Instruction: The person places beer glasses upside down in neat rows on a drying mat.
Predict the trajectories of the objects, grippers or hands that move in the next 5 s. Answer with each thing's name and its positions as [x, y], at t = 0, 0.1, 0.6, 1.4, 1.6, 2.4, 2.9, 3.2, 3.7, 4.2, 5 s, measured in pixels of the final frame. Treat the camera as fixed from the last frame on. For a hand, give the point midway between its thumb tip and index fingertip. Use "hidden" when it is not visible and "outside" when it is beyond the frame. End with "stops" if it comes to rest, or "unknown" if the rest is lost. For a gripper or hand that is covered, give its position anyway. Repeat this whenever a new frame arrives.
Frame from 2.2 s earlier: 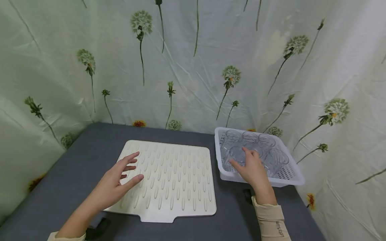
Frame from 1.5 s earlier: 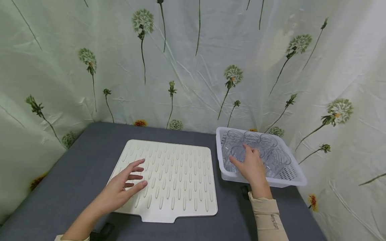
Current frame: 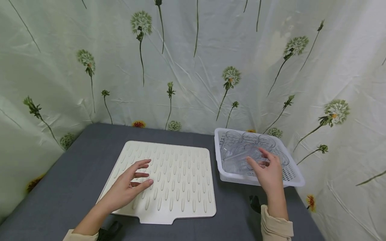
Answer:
clear glass beer mug: [242, 161] [242, 161] [243, 161] [243, 160] [243, 161] [243, 158] [241, 157] [238, 157] [230, 157] [221, 157] [204, 159]
left hand: [150, 171] [150, 171] [150, 170] [158, 167] [160, 167] [169, 166] [174, 164] stops
right hand: [253, 154] [254, 154] [254, 155] [257, 153] [257, 153] [258, 153] [257, 153] [254, 154] [247, 155] [237, 156] [220, 157]

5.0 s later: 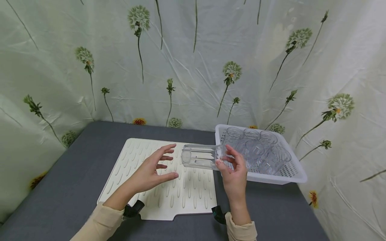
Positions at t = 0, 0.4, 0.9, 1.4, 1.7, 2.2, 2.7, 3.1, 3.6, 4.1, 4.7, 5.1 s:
clear glass beer mug: [203, 157] [197, 159] [194, 160] [193, 162] [192, 162] [192, 164] [190, 163] [185, 163] [181, 162] [176, 160] [170, 156] [164, 153]
left hand: [176, 160] [178, 160] [178, 160] [177, 161] [176, 162] [176, 164] [176, 165] [172, 164] [167, 163] [163, 159] [157, 154] [154, 151]
right hand: [220, 154] [214, 156] [212, 157] [212, 158] [211, 159] [209, 159] [208, 159] [203, 160] stops

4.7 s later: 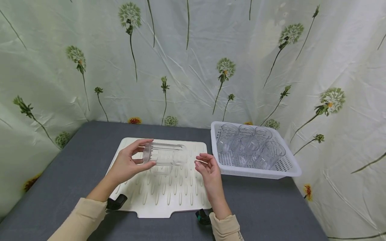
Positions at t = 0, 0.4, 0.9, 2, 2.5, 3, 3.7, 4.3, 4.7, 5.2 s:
clear glass beer mug: [165, 155] [159, 151] [154, 149] [137, 145] [132, 143] [127, 142] stops
left hand: [152, 153] [148, 149] [145, 147] [131, 140] [127, 136] [125, 134] stops
right hand: [196, 160] [197, 160] [197, 160] [196, 159] [202, 157] [205, 156] [207, 153] [211, 151] [215, 145] [220, 140]

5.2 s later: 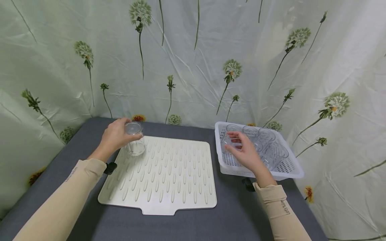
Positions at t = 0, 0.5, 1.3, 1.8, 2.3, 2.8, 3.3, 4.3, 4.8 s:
left hand: [133, 129] [133, 128] [133, 128] [132, 128] [131, 128] [128, 130] [126, 134] [137, 152] [144, 163]
right hand: [225, 140] [227, 135] [225, 134] [227, 132] [226, 131] [226, 130] [228, 129] stops

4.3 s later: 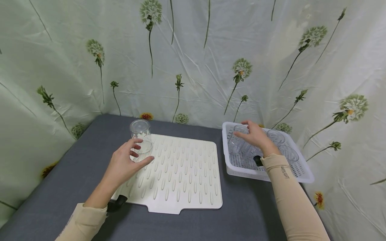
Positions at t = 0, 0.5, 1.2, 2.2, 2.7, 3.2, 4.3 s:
left hand: [145, 150] [151, 161] [155, 170] [157, 176] [162, 181] [169, 184] [181, 183]
right hand: [237, 128] [237, 128] [239, 129] [239, 134] [240, 135] [240, 135] [244, 132]

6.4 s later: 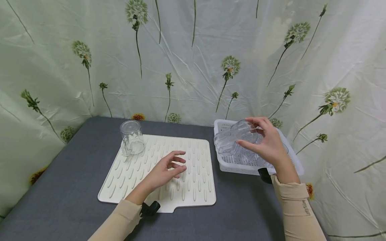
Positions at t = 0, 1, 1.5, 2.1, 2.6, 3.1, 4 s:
clear glass beer mug: [234, 137] [225, 139] [218, 142] [214, 146] [211, 149] [208, 152] [201, 156]
left hand: [184, 161] [190, 150] [190, 147] [189, 144] [190, 146] [190, 147] [183, 150]
right hand: [241, 131] [237, 136] [233, 142] [227, 144] [225, 148] [223, 151] [217, 160]

